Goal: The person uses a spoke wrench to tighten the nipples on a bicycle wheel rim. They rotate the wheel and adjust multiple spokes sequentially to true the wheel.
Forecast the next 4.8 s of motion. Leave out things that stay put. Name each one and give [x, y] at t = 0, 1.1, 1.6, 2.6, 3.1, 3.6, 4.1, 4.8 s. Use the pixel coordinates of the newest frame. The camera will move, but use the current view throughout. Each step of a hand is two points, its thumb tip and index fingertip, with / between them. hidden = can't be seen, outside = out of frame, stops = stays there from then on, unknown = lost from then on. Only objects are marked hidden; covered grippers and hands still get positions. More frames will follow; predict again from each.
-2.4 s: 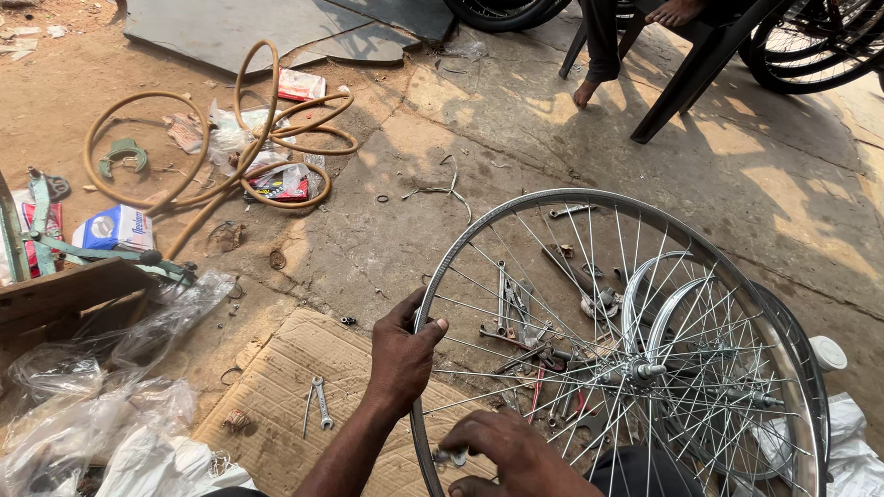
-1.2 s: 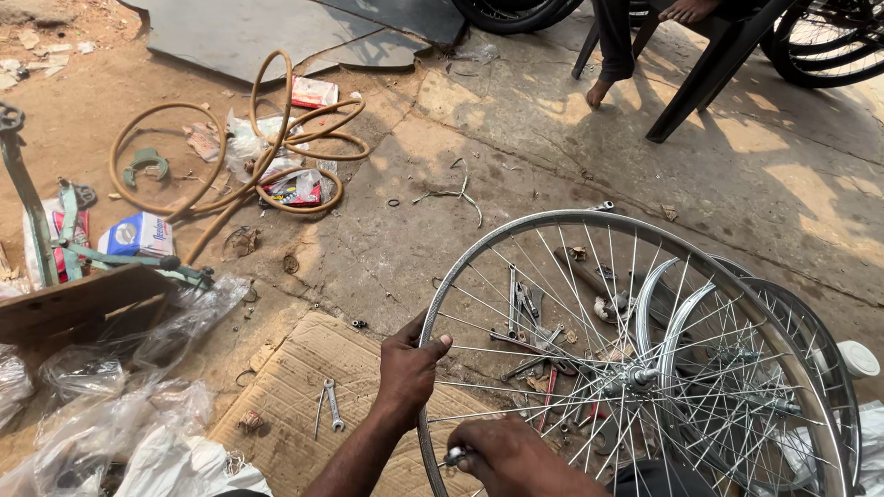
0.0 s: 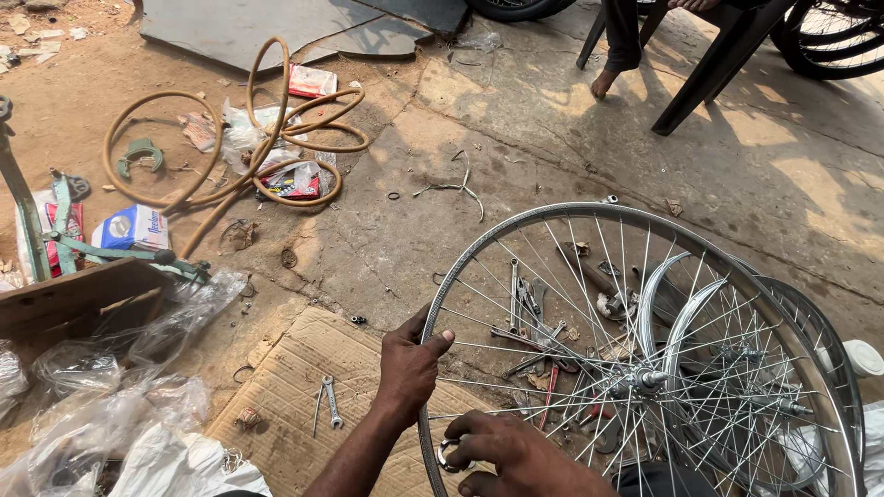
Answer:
silver spoked bicycle wheel: [635, 384] [644, 381] [643, 386] [634, 395] [639, 395] [644, 394] [646, 393] [619, 352]
round metal spoke wrench: [450, 454] [467, 446] [463, 453] [463, 481] [464, 487] [457, 494] [467, 460] [475, 457]
right hand: [460, 493]/[454, 471] [460, 462]/[481, 452] [450, 464]/[472, 456] outside/[465, 484] outside/[458, 483] outside/[458, 491] [465, 467]/[476, 451] [485, 465]/[484, 449]

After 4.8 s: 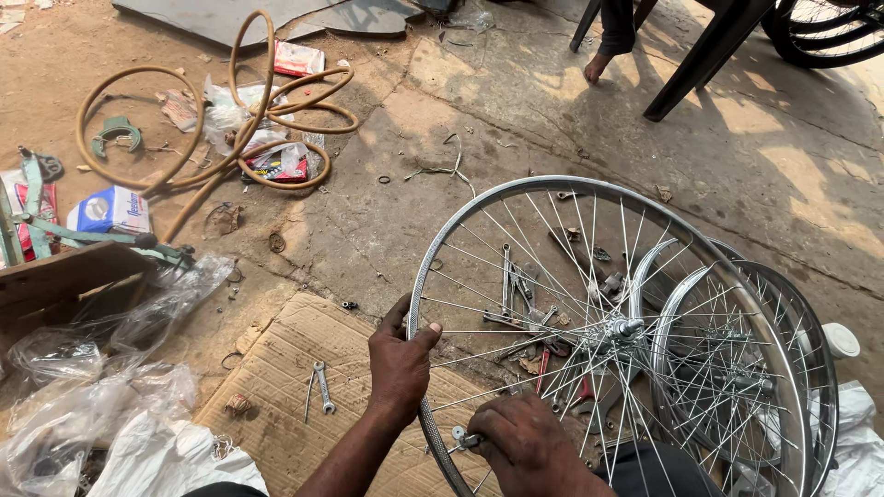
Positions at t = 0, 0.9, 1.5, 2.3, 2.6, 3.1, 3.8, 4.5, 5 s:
round metal spoke wrench: [468, 440] [453, 428] [457, 419] [460, 432] [456, 441] [459, 432] stops
left hand: [436, 327]/[412, 295] [430, 318]/[413, 281] [440, 354]/[422, 316] [433, 331]/[416, 298] [437, 334]/[419, 296] [430, 334]/[412, 302] [431, 333]/[409, 300] [436, 332]/[415, 296] [436, 330]/[418, 293]
right hand: [477, 447]/[477, 432] [456, 445]/[456, 437] [471, 441]/[462, 413] [455, 456]/[451, 426] [470, 439]/[465, 431] [460, 444]/[441, 400] [462, 457]/[449, 407] [464, 458]/[453, 414] [461, 457]/[461, 429]

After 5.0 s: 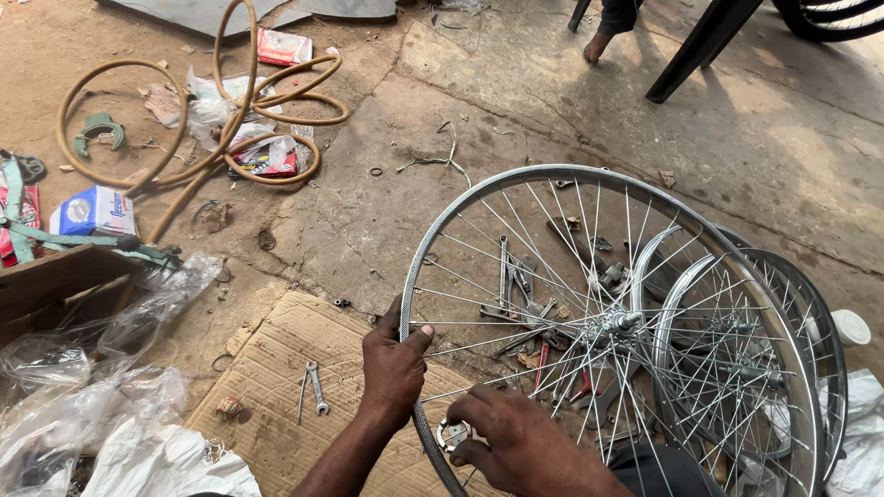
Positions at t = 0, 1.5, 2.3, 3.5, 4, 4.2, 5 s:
silver spoked bicycle wheel: [608, 327] [604, 327] [600, 330] [596, 336] [605, 339] [616, 343] [670, 370]
round metal spoke wrench: [454, 435] [454, 435] [453, 441] [456, 429] [445, 439] [441, 446] [465, 483]
left hand: [427, 329]/[409, 290] [427, 330]/[406, 290] [422, 337]/[403, 298] [416, 342]/[398, 309] [409, 344]/[394, 310] [409, 345]/[393, 310] [435, 358]/[418, 310]
right hand: [454, 459]/[455, 430] [451, 446]/[446, 416] [457, 475]/[434, 425] [449, 445]/[466, 432] [440, 457]/[461, 445] [440, 466]/[461, 451] outside/[470, 484]

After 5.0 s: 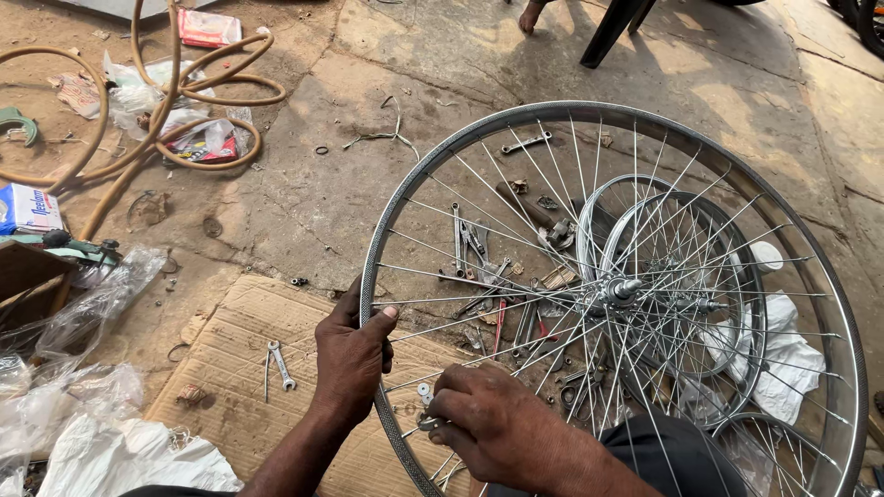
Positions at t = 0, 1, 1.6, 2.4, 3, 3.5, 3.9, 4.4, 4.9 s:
silver spoked bicycle wheel: [608, 297] [605, 291] [602, 289] [597, 286] [592, 285] [589, 284] stops
round metal spoke wrench: [430, 421] [455, 454] [450, 456] [426, 408] [419, 411] [425, 414] [426, 414] [417, 413] [416, 413]
right hand: [426, 437]/[434, 421] [465, 477]/[449, 436] [455, 475]/[431, 441] [440, 432]/[438, 410] [418, 439]/[416, 420] [428, 435]/[416, 400] [433, 444]/[413, 398] [398, 406]/[413, 398] [431, 429]/[420, 418]

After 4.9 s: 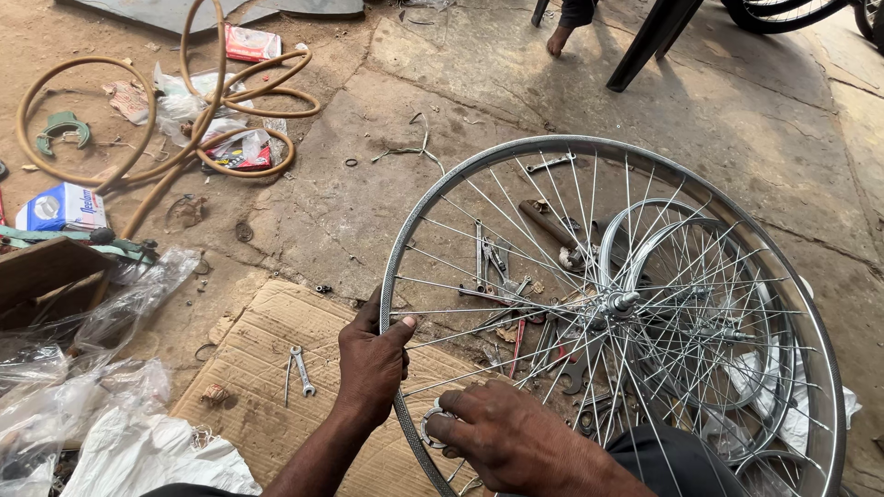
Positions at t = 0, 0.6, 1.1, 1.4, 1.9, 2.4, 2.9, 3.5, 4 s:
round metal spoke wrench: [435, 427] [470, 408] [469, 418] [459, 420] [455, 419] [444, 430] [438, 468] [458, 416] [435, 432]
left hand: [409, 323]/[388, 283] [412, 322]/[397, 284] [414, 322]/[393, 283] [415, 322]/[394, 281] [414, 319]/[392, 282] [414, 320]/[393, 279] [400, 299]/[384, 266] [412, 301]/[396, 263] [402, 303]/[387, 269]
right hand: [449, 444]/[438, 432] [469, 424]/[472, 403] [456, 437]/[474, 418] [452, 433]/[465, 416] [461, 437]/[461, 421] [440, 428]/[438, 416] [436, 482]/[437, 461] [463, 420]/[458, 407] [434, 439]/[426, 416]

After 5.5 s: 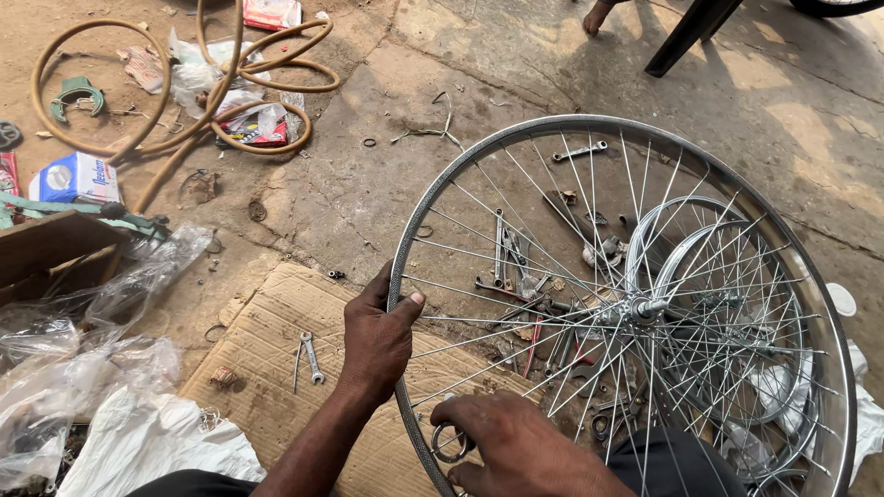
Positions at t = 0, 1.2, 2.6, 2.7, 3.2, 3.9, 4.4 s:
silver spoked bicycle wheel: [630, 312] [630, 312] [614, 321] [620, 321] [612, 313] [617, 316] [620, 318]
round metal spoke wrench: [450, 442] [446, 434] [429, 424] [444, 435] [453, 443] [446, 436] [435, 447]
right hand: [463, 468]/[444, 421] [456, 456]/[451, 435] [444, 418]/[427, 404] [450, 436]/[438, 416] [458, 444]/[443, 420] [454, 454]/[440, 433] [446, 467]/[442, 440]

